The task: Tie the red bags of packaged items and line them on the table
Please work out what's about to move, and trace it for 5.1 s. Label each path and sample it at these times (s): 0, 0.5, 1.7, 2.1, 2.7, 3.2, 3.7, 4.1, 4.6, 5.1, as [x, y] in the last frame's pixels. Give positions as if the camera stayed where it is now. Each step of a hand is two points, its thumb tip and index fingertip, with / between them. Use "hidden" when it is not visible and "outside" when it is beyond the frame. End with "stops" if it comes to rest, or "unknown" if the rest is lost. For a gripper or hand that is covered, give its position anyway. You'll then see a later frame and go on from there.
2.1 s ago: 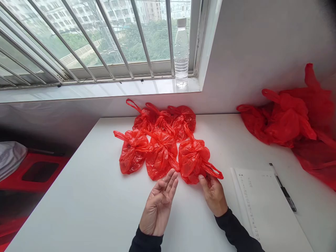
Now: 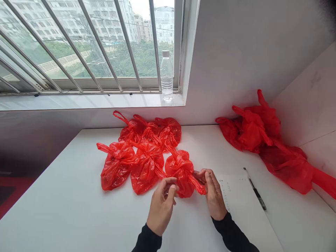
red plastic bag of items: [181, 173] [193, 197] [192, 203] [177, 158] [173, 166] [168, 164] [162, 165] [165, 159] stops
red plastic bag of items: [116, 167] [116, 167] [116, 167] [116, 167] [116, 167] [111, 166] [118, 168] [119, 160] stops
small red plastic bag of items: [229, 132] [229, 132] [229, 132] [229, 132] [229, 132] [229, 132] [229, 132] [229, 132] [229, 132] [198, 161]
left hand: [176, 183]/[177, 177] [183, 174]/[183, 175] [183, 173]/[185, 171] [177, 157]/[172, 143] [159, 170]/[155, 157] [131, 159]/[121, 151] [131, 160]/[124, 151] [165, 172]/[167, 158] unknown
right hand: [206, 175]/[197, 175] [204, 185]/[198, 184] [200, 191]/[193, 177] [181, 180]/[183, 165] [178, 167]/[182, 156] [173, 165]/[178, 151] [163, 165]/[169, 151] [216, 144]/[218, 138] [212, 145]/[214, 141] [212, 157]/[205, 148]

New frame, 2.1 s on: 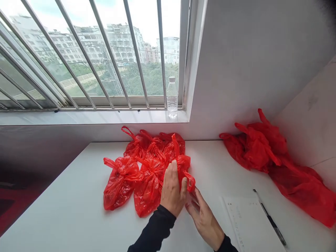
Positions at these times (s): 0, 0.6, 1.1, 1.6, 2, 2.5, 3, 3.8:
red plastic bag of items: [183, 175] [179, 183] [173, 181] [168, 181] [171, 175] stops
red plastic bag of items: [120, 184] [120, 184] [117, 180] [123, 183] [124, 173] stops
small red plastic bag of items: [234, 148] [234, 148] [234, 148] [234, 148] [234, 148] [234, 148] [205, 179] [202, 245]
left hand: [184, 174]/[179, 158] [165, 188]/[161, 173] [137, 174]/[128, 165] [137, 175]/[131, 165] [171, 189]/[173, 174] unknown
right hand: [187, 200]/[189, 182] [185, 184]/[188, 172] [179, 182]/[185, 167] [169, 182]/[174, 167] [223, 161]/[224, 154] [219, 162]/[221, 157] [220, 175]/[211, 165] [208, 248]/[207, 248]

